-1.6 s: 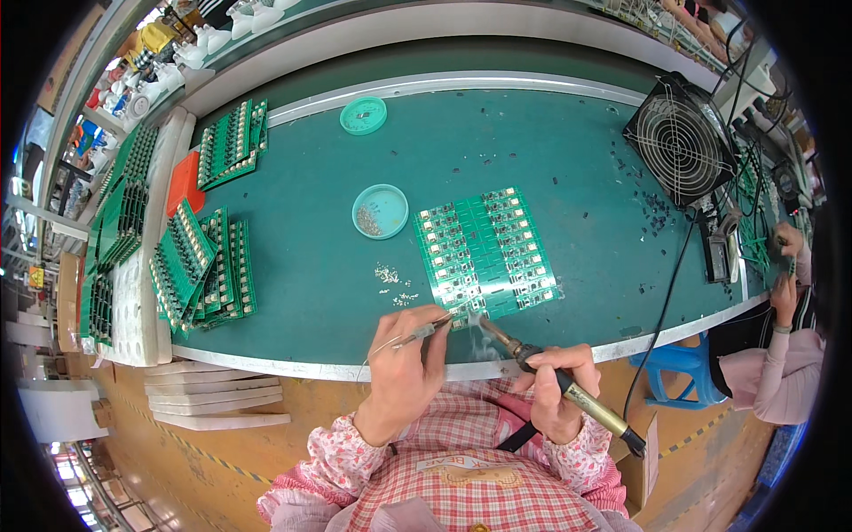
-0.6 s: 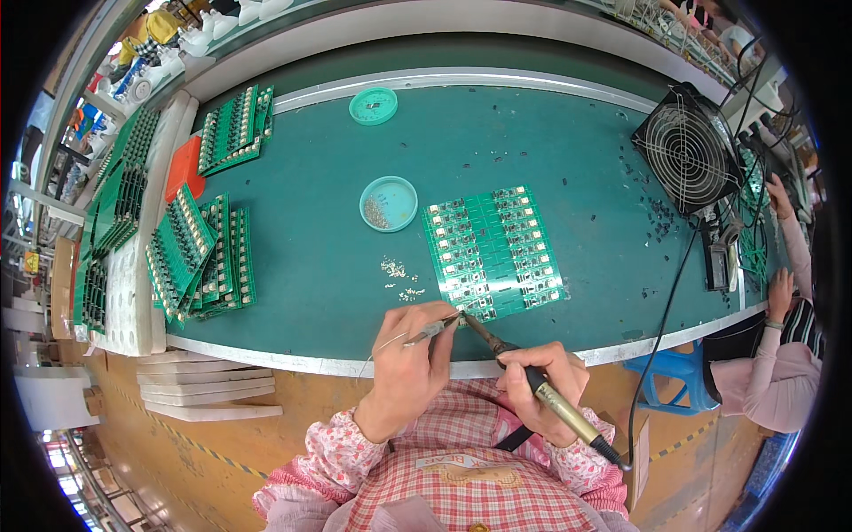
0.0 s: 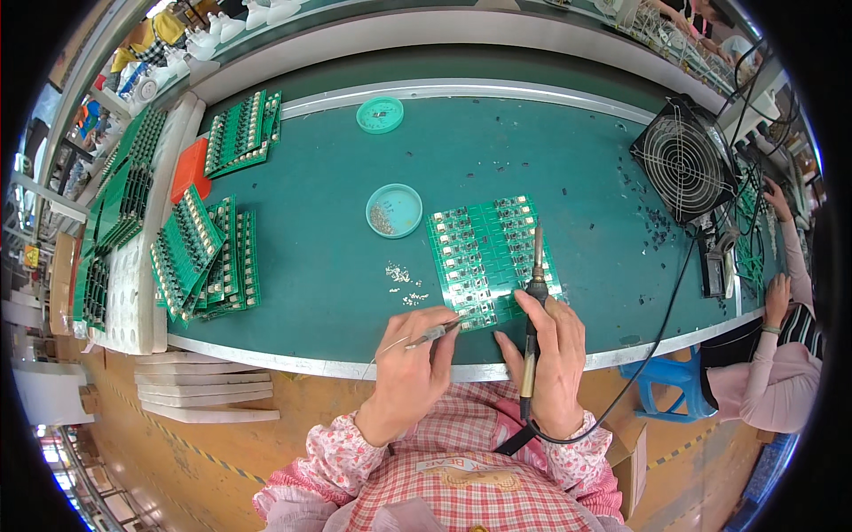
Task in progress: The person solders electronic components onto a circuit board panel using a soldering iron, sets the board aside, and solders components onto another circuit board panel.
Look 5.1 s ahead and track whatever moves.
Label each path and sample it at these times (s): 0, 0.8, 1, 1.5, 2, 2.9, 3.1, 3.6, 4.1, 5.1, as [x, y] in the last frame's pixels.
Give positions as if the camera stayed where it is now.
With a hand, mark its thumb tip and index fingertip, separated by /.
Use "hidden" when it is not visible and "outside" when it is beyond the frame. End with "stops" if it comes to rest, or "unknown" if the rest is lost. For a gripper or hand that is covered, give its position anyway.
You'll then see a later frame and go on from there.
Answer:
soldering iron: [532, 326] [541, 313] [541, 314] [542, 316] [542, 317] [550, 338] [560, 349] [556, 351] [568, 375] [550, 391]
metal tweezers: [434, 334] [372, 305] [368, 302] [367, 301] [370, 304] [375, 310] [413, 330] [424, 330] stops
thin solder wire: [386, 348] [339, 325] [337, 324] [336, 322] [336, 324] [337, 330] [374, 344] [383, 346] stops
left hand: [447, 331]/[450, 319] [394, 306]/[393, 297] [393, 304]/[391, 297] [391, 303]/[390, 296] [392, 304]/[390, 298] [401, 311]/[402, 303] [435, 331]/[437, 319] [443, 331]/[445, 326] [444, 330]/[448, 320] [446, 331]/[449, 318]
right hand: [506, 342]/[523, 298] [513, 325]/[532, 284] [514, 326]/[533, 285] [515, 327]/[534, 288] [515, 327]/[535, 289] [525, 327]/[541, 303] [534, 334]/[549, 320] [530, 336]/[545, 323] [549, 368]/[558, 352] [527, 376]/[528, 368]

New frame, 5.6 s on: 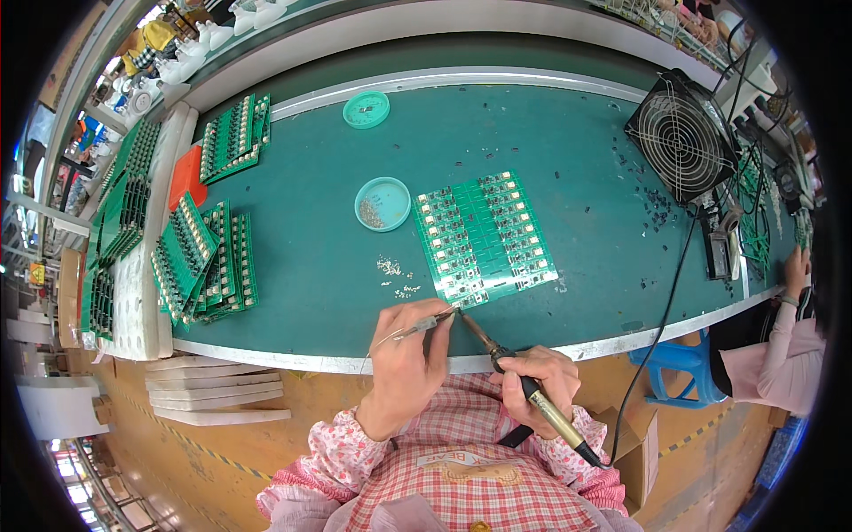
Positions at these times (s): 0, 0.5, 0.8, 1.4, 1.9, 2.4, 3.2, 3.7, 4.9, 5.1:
soldering iron: [528, 386] [520, 391] [528, 395] [562, 298] [611, 286] [625, 304] [624, 196] [512, 219] [575, 266] [567, 271]
metal tweezers: [425, 325] [427, 325] [427, 326] [413, 325] [396, 339] [405, 302] [339, 321] [299, 192] [288, 201] [288, 201]
green circuit board panel: [485, 239] [485, 239] [485, 239] [484, 239] [501, 235] [508, 254] [575, 300] [534, 316] [527, 289] [518, 294]
green circuit board panel: [185, 249] [185, 249] [185, 249] [185, 249] [185, 249] [185, 249] [185, 249] [185, 249] [210, 232] [220, 227]
thin solder wire: [382, 340] [382, 341] [383, 342] [381, 341] [369, 351] hidden hidden [280, 272] hidden hidden
left hand: [443, 323]/[446, 309] [444, 323]/[447, 309] [444, 322]/[447, 310] [441, 329]/[437, 312] [434, 335]/[429, 320] [444, 342]/[444, 305] [380, 329]/[386, 314] [313, 213]/[297, 216] [192, 257]/[215, 271] [200, 254]/[223, 267]
right hand: [504, 368]/[510, 362] [489, 377]/[499, 365] [499, 379]/[510, 368] [539, 297]/[558, 255] [577, 278]/[606, 256] [591, 297]/[622, 272] [597, 205]/[603, 178] [498, 253]/[500, 221] [558, 293]/[563, 252] [549, 297]/[553, 255]

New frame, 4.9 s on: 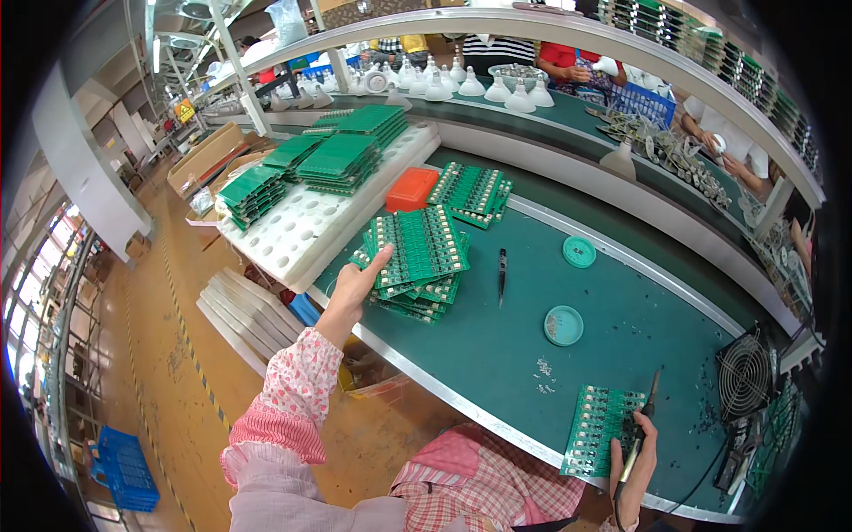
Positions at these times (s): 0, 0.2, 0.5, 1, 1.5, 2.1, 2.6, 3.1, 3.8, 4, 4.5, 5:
soldering iron: [639, 432] [634, 432] [624, 430] [633, 437] [623, 469] [632, 483] [595, 486] [586, 482] [586, 496] [611, 467] [601, 501] [591, 495]
green circuit board panel: [418, 246] [430, 250] [451, 256] stops
thin solder wire: hidden hidden hidden [484, 430] [485, 419] [512, 416] [513, 423] [517, 427] [516, 426] [518, 426] [522, 434] hidden
left hand: [389, 250]/[387, 271] [403, 255]/[400, 275] [395, 268]/[395, 276] [537, 440]/[536, 437] [525, 449]/[519, 445] [546, 430]/[538, 434] [548, 437]/[543, 434] [551, 437]/[545, 435] [547, 437]/[542, 436] [550, 440]/[543, 439] [553, 446]/[546, 445] unknown
right hand: [617, 447]/[638, 419] [611, 446]/[633, 417] [603, 441]/[624, 412] [607, 448]/[627, 419] [583, 476]/[605, 462] [615, 476]/[629, 462] [581, 473]/[591, 470] [575, 467]/[585, 461] [568, 483]/[581, 470] [593, 471]/[609, 450] [591, 488]/[601, 482] [579, 483]/[587, 478]

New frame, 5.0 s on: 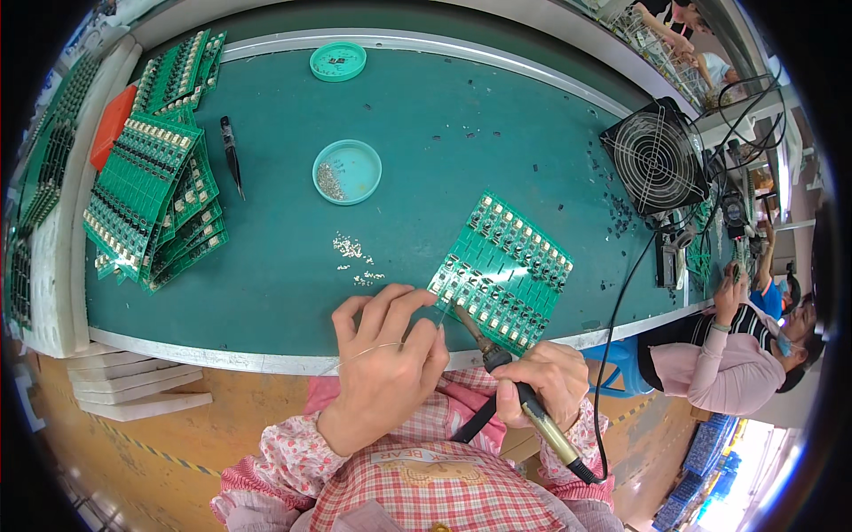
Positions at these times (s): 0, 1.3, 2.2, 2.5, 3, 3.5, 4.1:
soldering iron: [522, 391] [563, 292] [644, 317] [715, 292] [644, 343] [545, 372] [537, 376]
thin solder wire: hidden [381, 333] [381, 356] [369, 342] [374, 334] [387, 343] [399, 340]
right hand: [496, 378]/[503, 372] [560, 264]/[548, 285] [660, 297]/[638, 304] [720, 276]/[714, 269] [644, 323]/[643, 315] [510, 356]/[526, 350] [502, 358]/[517, 354]

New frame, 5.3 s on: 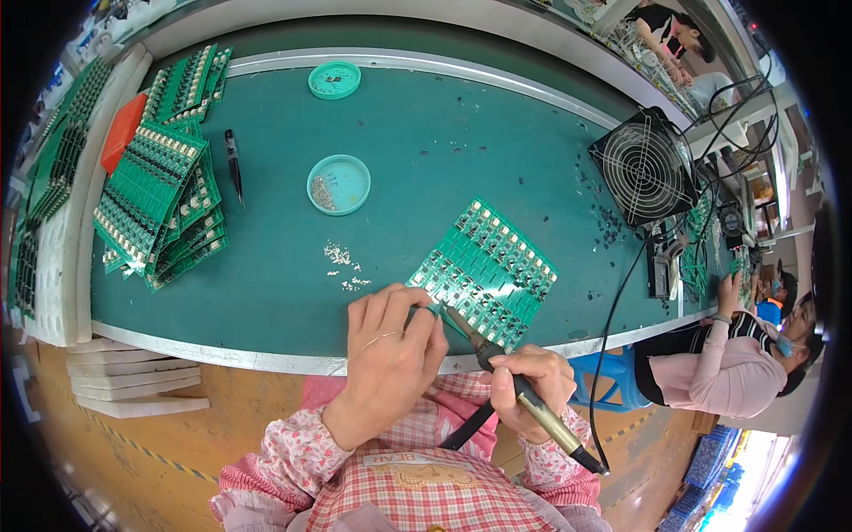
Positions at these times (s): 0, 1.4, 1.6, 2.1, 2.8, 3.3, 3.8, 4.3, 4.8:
soldering iron: [520, 387] [494, 390] [479, 401] [498, 402] [523, 397] [511, 395] [499, 407] [527, 400] [491, 406]
thin solder wire: [383, 334] [374, 344] [373, 344] [362, 349] [385, 346] [386, 345] [375, 349] [381, 343] [390, 339]
left hand: [430, 327]/[425, 326] [420, 337]/[421, 330] [420, 338]/[421, 330] [417, 340]/[414, 338] [431, 337]/[429, 333] [433, 334]/[433, 331] [426, 342]/[428, 332] [432, 338]/[432, 327] [431, 335]/[432, 322]
right hand: [490, 366]/[503, 362] [470, 372]/[480, 366] [460, 383]/[467, 374] [479, 384]/[486, 377] [491, 381]/[507, 374] [484, 377]/[497, 372] [476, 390]/[485, 386] [502, 381]/[514, 377] [472, 385]/[481, 381]

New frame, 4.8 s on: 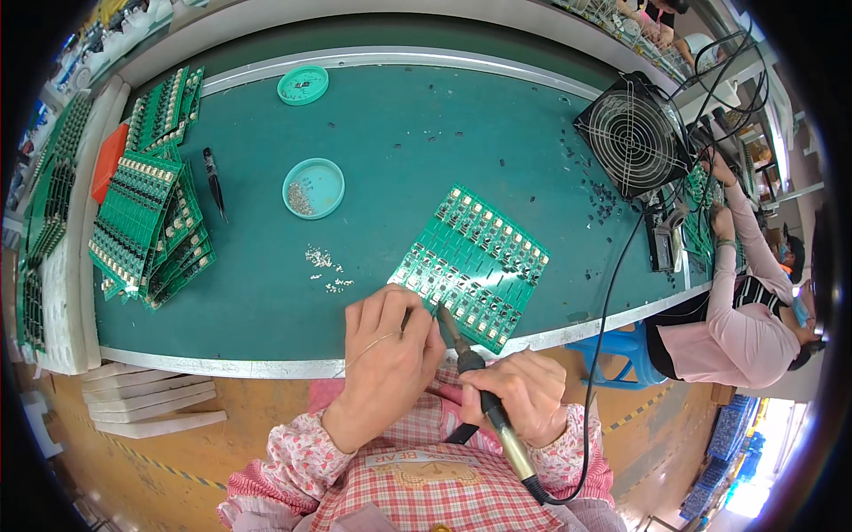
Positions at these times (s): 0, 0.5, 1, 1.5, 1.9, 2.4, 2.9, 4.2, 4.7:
soldering iron: [487, 398] [536, 377] [552, 364] [542, 326] [511, 352] [509, 342] [547, 382] [509, 390] [545, 391]
green circuit board panel: [470, 266] [470, 266] [470, 266] [466, 267] [462, 282] [461, 277] [466, 261] stops
thin solder wire: [382, 336] [377, 366] [364, 367] [372, 341] [349, 339] [346, 348] [379, 346] [383, 345] [393, 344]
left hand: [423, 329]/[423, 316] [429, 356]/[426, 351] [426, 359]/[417, 370] [422, 330]/[412, 338] [405, 325]/[397, 333] [399, 332]/[392, 346] [429, 332]/[419, 340] [433, 333]/[424, 337] [443, 340]/[434, 340]
right hand: [467, 378]/[474, 373] [494, 372]/[504, 358] [516, 363]/[534, 349] [510, 329]/[527, 310] [476, 361]/[495, 346] [465, 359]/[497, 328] [507, 367]/[522, 355] [478, 372]/[485, 367] [511, 373]/[525, 364]

